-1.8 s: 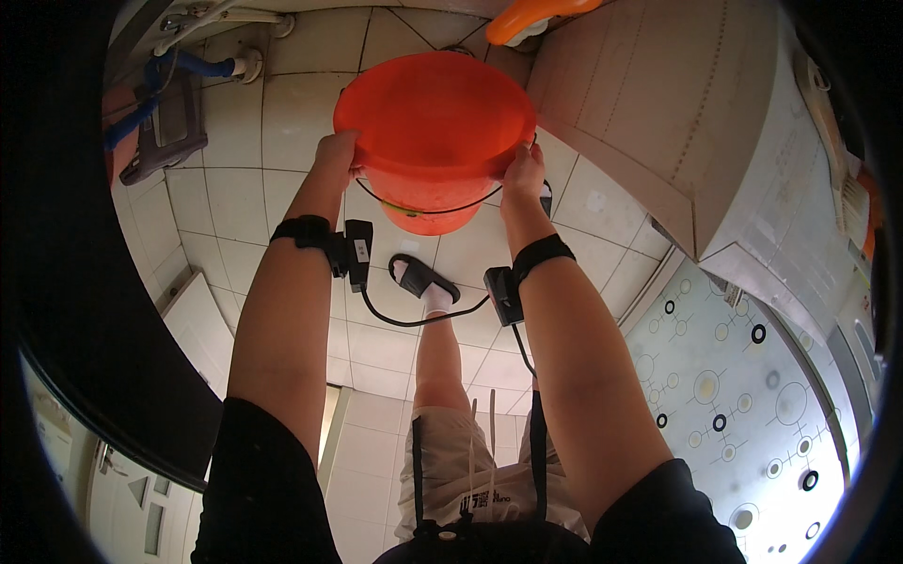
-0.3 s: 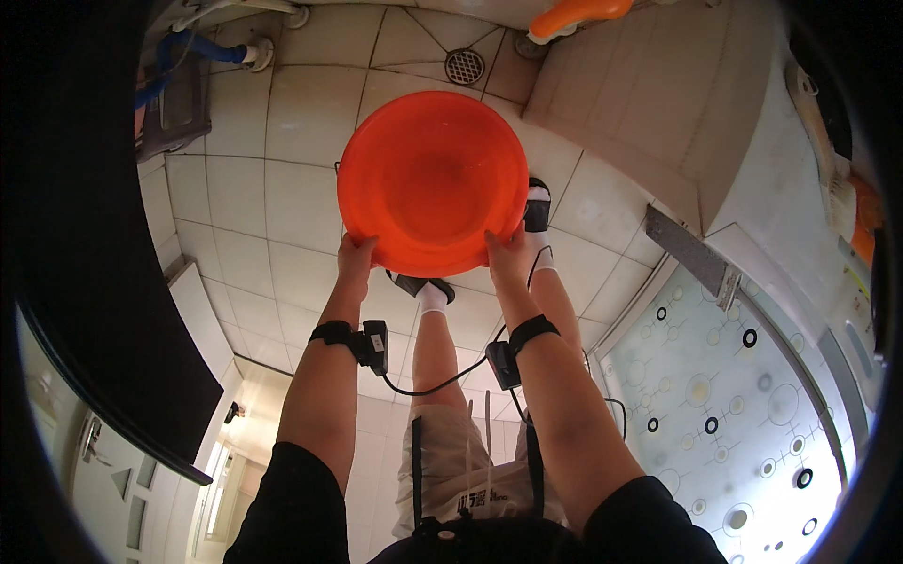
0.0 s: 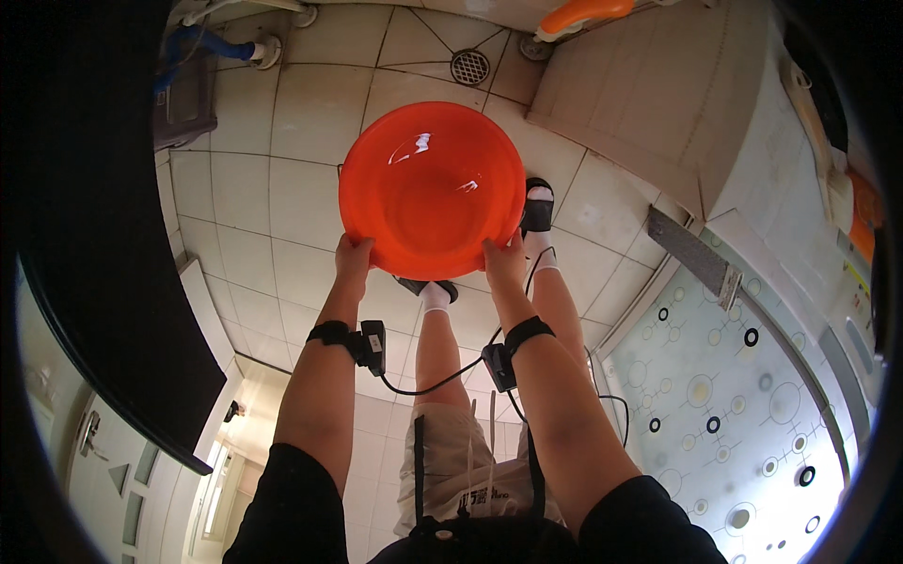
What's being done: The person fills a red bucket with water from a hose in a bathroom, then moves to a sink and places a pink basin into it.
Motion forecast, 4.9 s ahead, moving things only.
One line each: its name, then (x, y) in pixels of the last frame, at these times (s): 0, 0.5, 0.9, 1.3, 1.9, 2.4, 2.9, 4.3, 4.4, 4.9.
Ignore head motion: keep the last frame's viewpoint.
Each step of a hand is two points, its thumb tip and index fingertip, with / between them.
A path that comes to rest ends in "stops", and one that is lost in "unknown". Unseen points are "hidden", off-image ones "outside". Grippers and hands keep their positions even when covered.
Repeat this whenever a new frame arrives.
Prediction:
red plastic bucket: (432, 190) (433, 207) (435, 186) (430, 180) (440, 182) (438, 193) (438, 191) (450, 150) stops
left hand: (353, 240)/(345, 233) (351, 255)/(348, 251) (356, 223)/(351, 222) (351, 191)/(350, 191) (361, 205)/(355, 203) (361, 236)/(355, 233) (357, 234)/(352, 230) (372, 125)/(370, 130) stops
right hand: (468, 243)/(493, 230) (482, 240)/(493, 240) (491, 208)/(496, 216) (489, 185)/(483, 204) (488, 204)/(495, 212) (478, 226)/(495, 223) (473, 222)/(493, 216) (513, 140)/(501, 164) stops

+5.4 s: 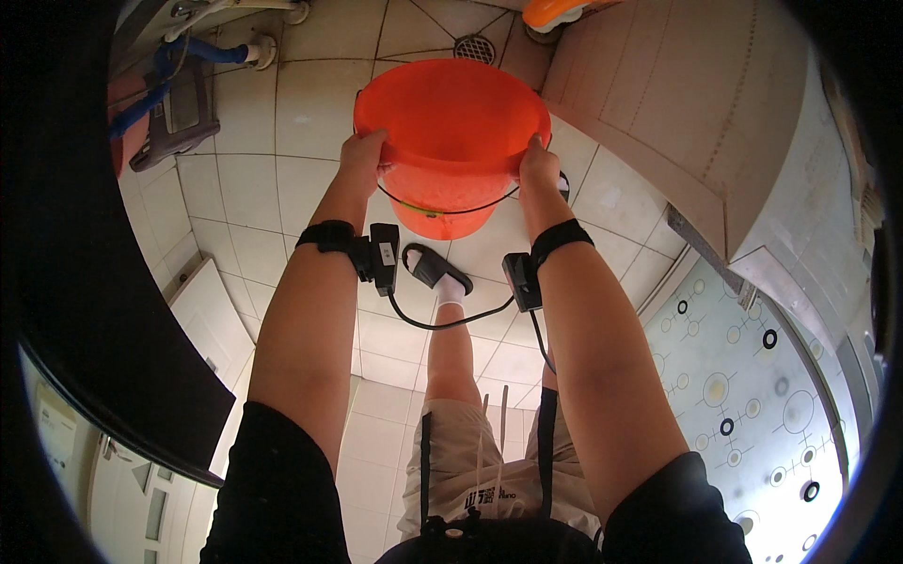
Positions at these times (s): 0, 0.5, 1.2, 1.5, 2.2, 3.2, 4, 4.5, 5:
left hand: (365, 130)/(364, 135) (366, 126)/(364, 131) (370, 123)/(367, 128) (367, 118)/(365, 125) (369, 115)/(367, 120) (371, 151)/(365, 152) (363, 149)/(360, 148) (363, 124)/(362, 129) (367, 113)/(363, 120)
right hand: (517, 136)/(511, 157) (518, 131)/(509, 154) (519, 126)/(510, 150) (516, 122)/(500, 147) (517, 119)/(505, 141) (515, 157)/(511, 176) (513, 146)/(512, 160) (512, 126)/(508, 149) (512, 121)/(507, 138)

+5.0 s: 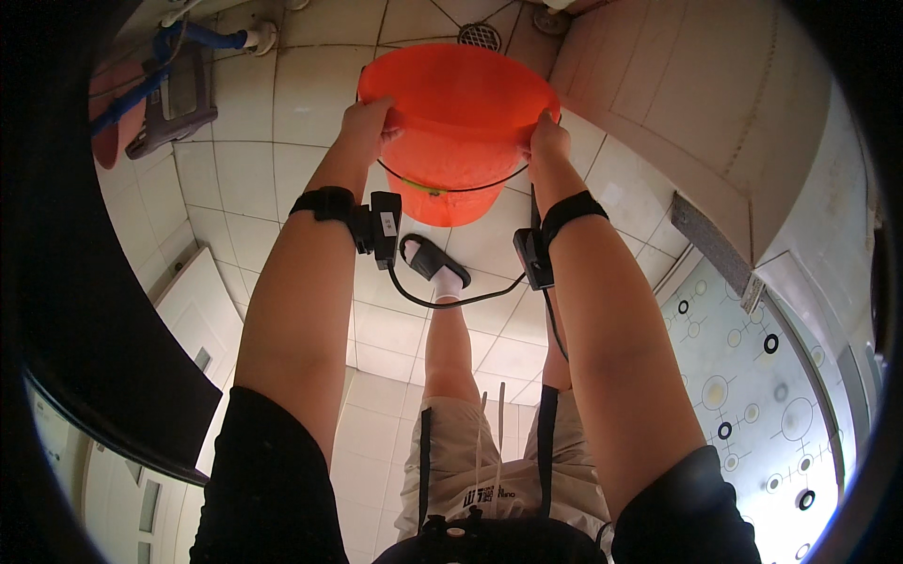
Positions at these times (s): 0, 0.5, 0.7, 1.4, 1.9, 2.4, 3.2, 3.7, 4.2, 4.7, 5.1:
red plastic bucket: (456, 133) (458, 129) (463, 130) (460, 139) (451, 157) (444, 153) (452, 135) (466, 125) (468, 130) (466, 138) (459, 144)
left hand: (373, 98)/(369, 105) (375, 92)/(373, 100) (379, 89)/(378, 98) (372, 153)/(370, 152) (365, 205)/(364, 207) (348, 191)/(353, 190) (355, 110)/(362, 117) (381, 72)/(383, 84) (381, 83)/(384, 99) (380, 145)/(383, 152) (376, 164)/(377, 165)
right hand: (525, 112)/(518, 129) (529, 105)/(522, 122) (533, 106)/(525, 123) (530, 146)/(530, 160) (519, 192)/(526, 198) (516, 181)/(523, 182) (525, 124)/(515, 128) (548, 96)/(538, 98) (541, 107)/(537, 111) (545, 152)/(532, 156) (542, 162)/(523, 176)

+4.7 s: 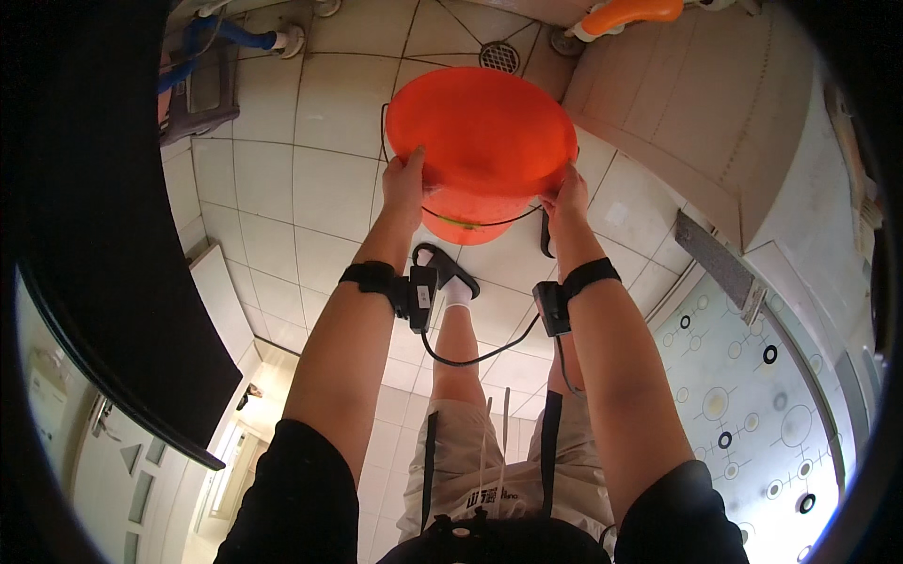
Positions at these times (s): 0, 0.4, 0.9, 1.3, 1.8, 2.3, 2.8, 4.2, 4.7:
red plastic bucket: (478, 151) (471, 156) (478, 153) (471, 154) (475, 148) (475, 141) (474, 139) (465, 149) (465, 134)
left hand: (400, 152)/(402, 160) (395, 170)/(394, 172) (398, 164)/(403, 174) (395, 162)/(397, 169) (396, 125)/(403, 133) (403, 96)/(405, 105) (402, 113)/(405, 123) (394, 187)/(398, 192) (397, 134)/(399, 142)
right hand: (549, 165)/(537, 169) (546, 175)/(529, 188) (539, 170)/(525, 180) (534, 168)/(520, 178) (531, 136)/(520, 147) (536, 115)/(524, 127) (534, 126)/(526, 138) (531, 177)/(519, 186) (535, 138)/(525, 150)

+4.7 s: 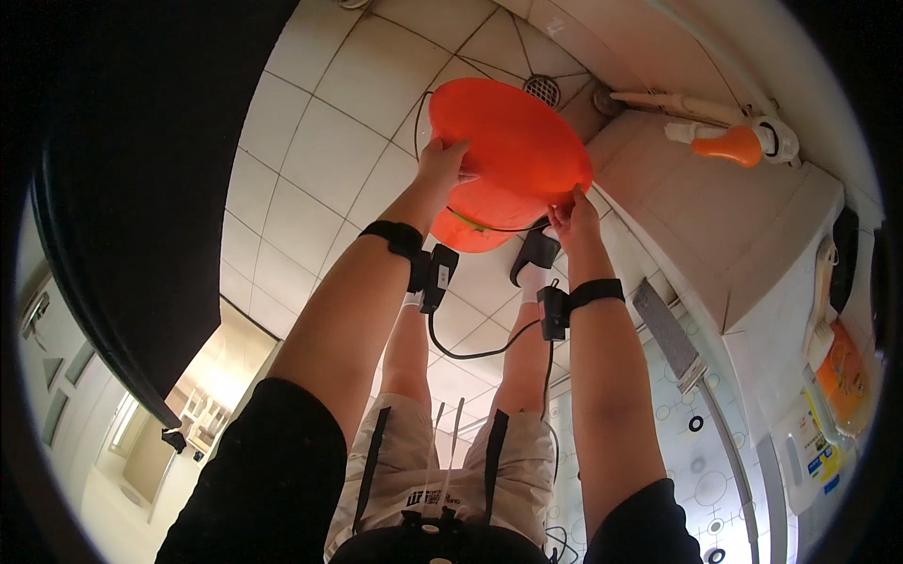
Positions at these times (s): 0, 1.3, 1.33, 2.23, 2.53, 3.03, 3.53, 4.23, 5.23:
red plastic bucket: (504, 162) (510, 148) (510, 149) (506, 154) (503, 154) (511, 146) (504, 149) (487, 156) (480, 156)
left hand: (447, 138)/(442, 146) (474, 94)/(466, 105) (474, 94)/(466, 105) (456, 124)/(450, 131) (455, 119)/(448, 124) (469, 95)/(462, 102) (461, 110)/(454, 118) (423, 164)/(420, 170) (412, 169)/(411, 177)
right hand: (559, 188)/(547, 195) (572, 158)/(561, 159) (572, 158)/(561, 159) (563, 170)/(554, 176) (563, 165)/(553, 171) (569, 149)/(562, 158) (565, 161)/(555, 171) (543, 195)/(529, 205) (539, 201)/(526, 209)

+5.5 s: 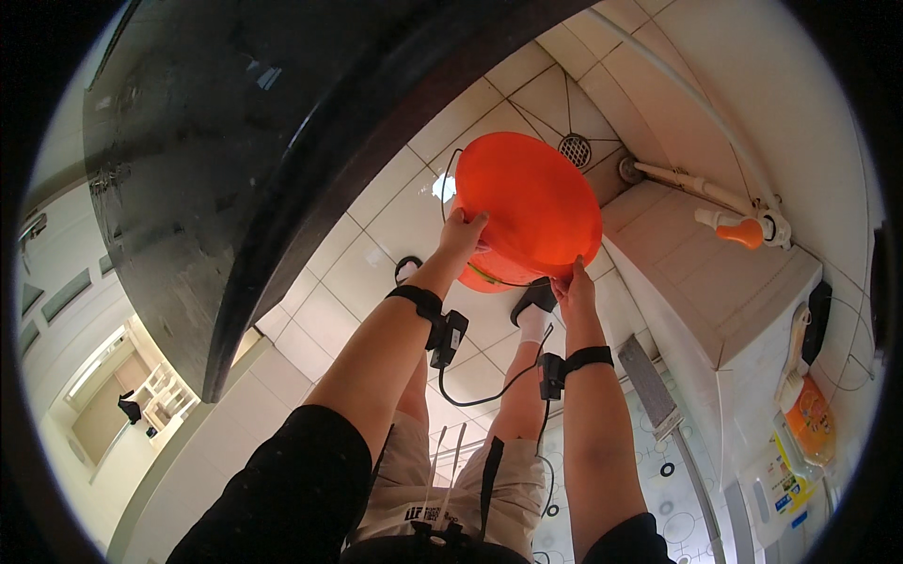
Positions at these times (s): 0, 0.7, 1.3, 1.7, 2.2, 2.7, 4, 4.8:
red plastic bucket: (523, 211) (530, 209) (521, 210) (526, 212) (526, 211) (529, 209) (553, 202) (551, 201)
left hand: (468, 212)/(459, 221) (469, 209)/(455, 214) (458, 201)/(450, 213) (463, 202)/(458, 216) (465, 197)/(457, 209) (475, 188)/(464, 196) (535, 138)/(525, 155) (534, 137)/(527, 153)
right hand: (563, 259)/(548, 267) (565, 255)/(550, 262) (562, 252)/(545, 260) (565, 254)/(548, 262) (566, 250)/(550, 257) (569, 246)/(554, 253) (600, 211)/(591, 213) (602, 208)/(590, 211)

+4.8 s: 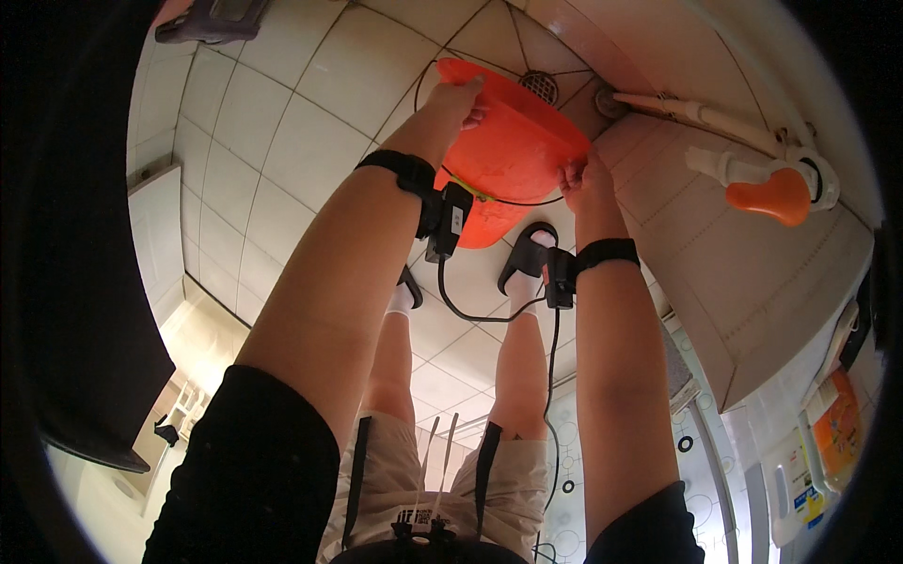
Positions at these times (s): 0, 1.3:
left hand: (463, 77)/(460, 99) (502, 72)/(494, 95)
right hand: (574, 149)/(559, 154) (558, 173)/(562, 174)

